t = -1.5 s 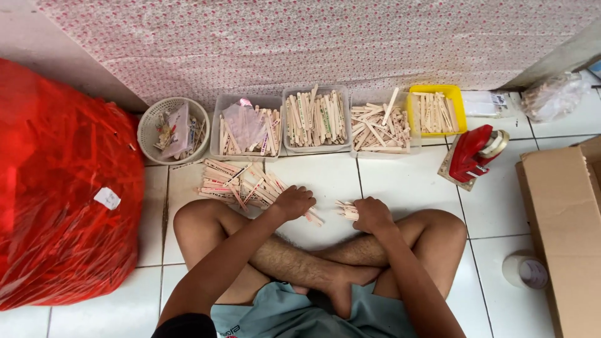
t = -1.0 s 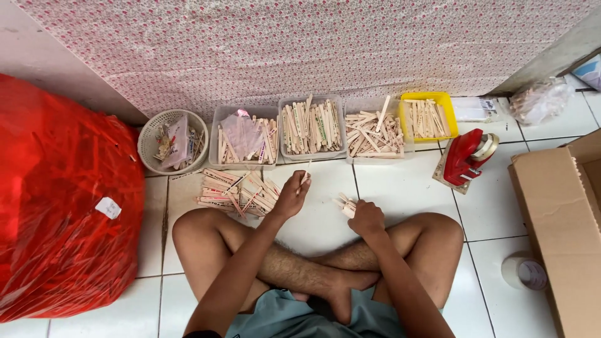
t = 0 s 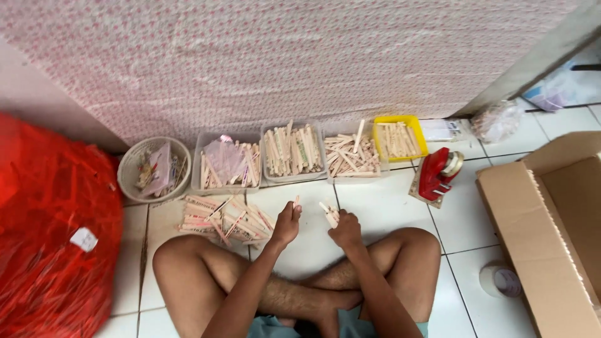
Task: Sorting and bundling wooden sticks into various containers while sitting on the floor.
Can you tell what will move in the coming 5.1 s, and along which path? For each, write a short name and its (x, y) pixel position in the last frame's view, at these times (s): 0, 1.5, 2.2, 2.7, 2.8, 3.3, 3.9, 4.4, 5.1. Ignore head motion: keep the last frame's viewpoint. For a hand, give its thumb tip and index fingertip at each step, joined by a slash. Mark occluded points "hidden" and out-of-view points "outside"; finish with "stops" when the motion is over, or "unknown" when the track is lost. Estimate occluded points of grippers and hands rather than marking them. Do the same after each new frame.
bundle of wooden sticks: (332, 217) (320, 212) (325, 210) (307, 215) stops
left hand: (297, 204)/(299, 212) (297, 218)/(298, 216) (297, 213)/(298, 217) (290, 208)/(304, 205) (296, 210)/(305, 201) (328, 212)/(327, 198) (311, 210)/(304, 192) (293, 210)/(303, 213) (296, 211)/(302, 214)
right hand: (334, 229)/(340, 218) (330, 226)/(328, 208) (325, 223)/(323, 213) (299, 230)/(297, 214) (300, 226)/(299, 213) (296, 217)/(296, 214) (300, 224)/(301, 217) stops

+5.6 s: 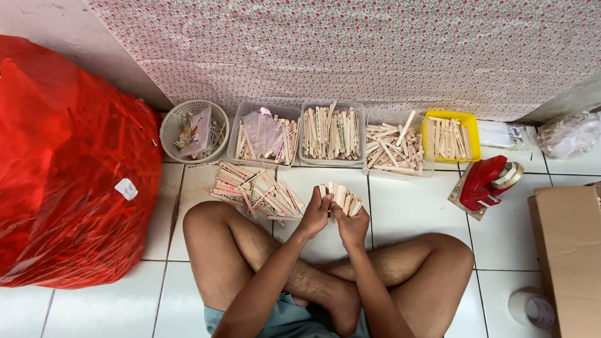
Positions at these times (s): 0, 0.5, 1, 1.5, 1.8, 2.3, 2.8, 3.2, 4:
right hand: (331, 206)/(337, 205) (329, 208)/(332, 206) (337, 201)/(345, 196) (332, 205)/(339, 197) (328, 207)/(334, 197) (329, 207)/(337, 200) (331, 209)/(334, 206) (333, 208)/(336, 205) (342, 196)/(345, 193)

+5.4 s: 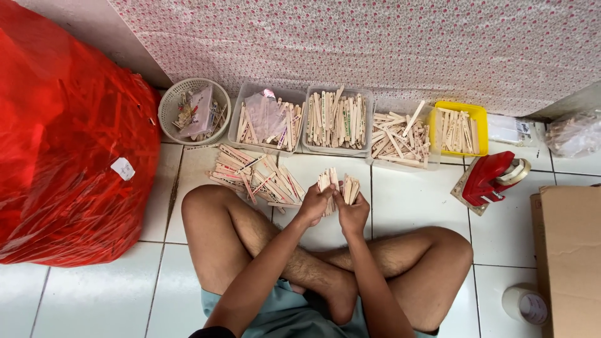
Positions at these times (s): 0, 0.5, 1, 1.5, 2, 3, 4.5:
bundle of wooden sticks: (338, 189) (332, 188) (333, 187) (323, 187) stops
right hand: (334, 192)/(340, 190) (330, 194)/(334, 194) (335, 193)/(336, 193) (344, 194)/(347, 187) (337, 193)/(338, 195) (344, 193)/(344, 188) (353, 189)/(351, 191)

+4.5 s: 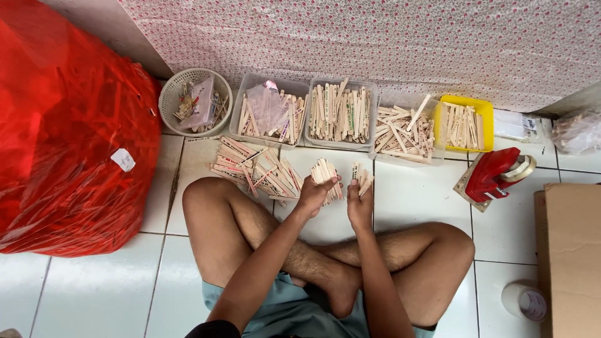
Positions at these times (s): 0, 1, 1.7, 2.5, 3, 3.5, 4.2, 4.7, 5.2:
bundle of wooden sticks: (326, 178) (321, 177) (312, 172) (321, 195) hidden hidden (338, 169) (341, 168) (343, 181)
left hand: (338, 183)/(334, 178) (334, 185)/(328, 182) (325, 175)/(322, 173) (338, 200)/(339, 190) (359, 203)/(364, 199) (370, 203)/(374, 204) (347, 172)/(347, 168) (344, 166)/(346, 160) (342, 186)/(347, 164)
right hand: (354, 182)/(352, 183) (333, 191)/(335, 189) (345, 178)/(347, 180) (337, 158)/(338, 142) (335, 181)/(343, 178) (347, 180)/(355, 169) (346, 192)/(349, 162) stops

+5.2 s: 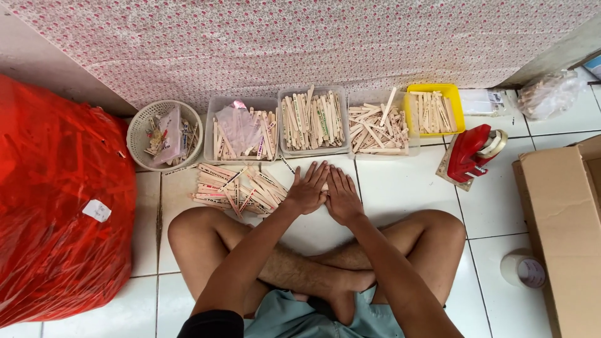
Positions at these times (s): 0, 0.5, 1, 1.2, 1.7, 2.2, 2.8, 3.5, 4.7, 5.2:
clear plastic bag: hidden hidden hidden hidden (237, 123) (216, 114) (215, 118) (209, 129) (176, 95) (181, 100)
left hand: (325, 192)/(327, 169) (323, 194)/(323, 174) (266, 154)/(263, 142) (247, 151)/(241, 137) (238, 142)/(233, 138) (227, 119)/(209, 122) (206, 107)/(210, 129) (188, 100)/(193, 111) (185, 98)/(181, 102) (208, 104)/(178, 100)

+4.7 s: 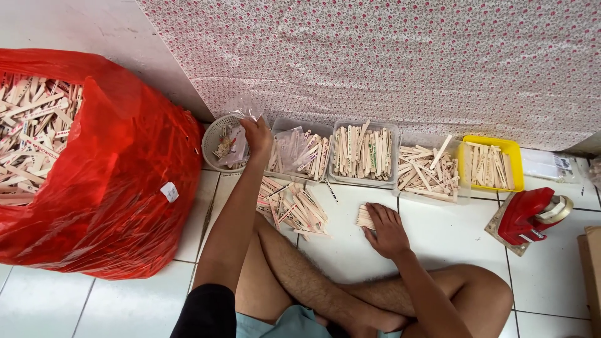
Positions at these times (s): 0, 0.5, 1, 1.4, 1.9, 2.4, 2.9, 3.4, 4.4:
bundle of wooden sticks: (367, 217) (367, 216) (367, 217) (367, 216) (374, 218) (375, 217) (375, 217) (375, 215) (382, 216)
clear plastic bag: (252, 115) (255, 119) (243, 114) (255, 100) (349, 212) (362, 209) (363, 215) (362, 216) (366, 212)
left hand: (259, 118)/(254, 121) (276, 126)/(252, 118) (280, 124)/(252, 112) (271, 111)/(268, 115) (346, 209)/(345, 191) (353, 224)/(365, 201) (352, 213)/(353, 212) (359, 222)/(361, 220) (361, 219)/(359, 213)
right hand: (363, 227)/(367, 206) (364, 227)/(367, 205) (363, 228)/(366, 206) (364, 227)/(367, 205) (368, 226)/(372, 206) (371, 226)/(372, 210) (369, 226)/(373, 212) (369, 228)/(372, 212) (374, 223)/(380, 215)

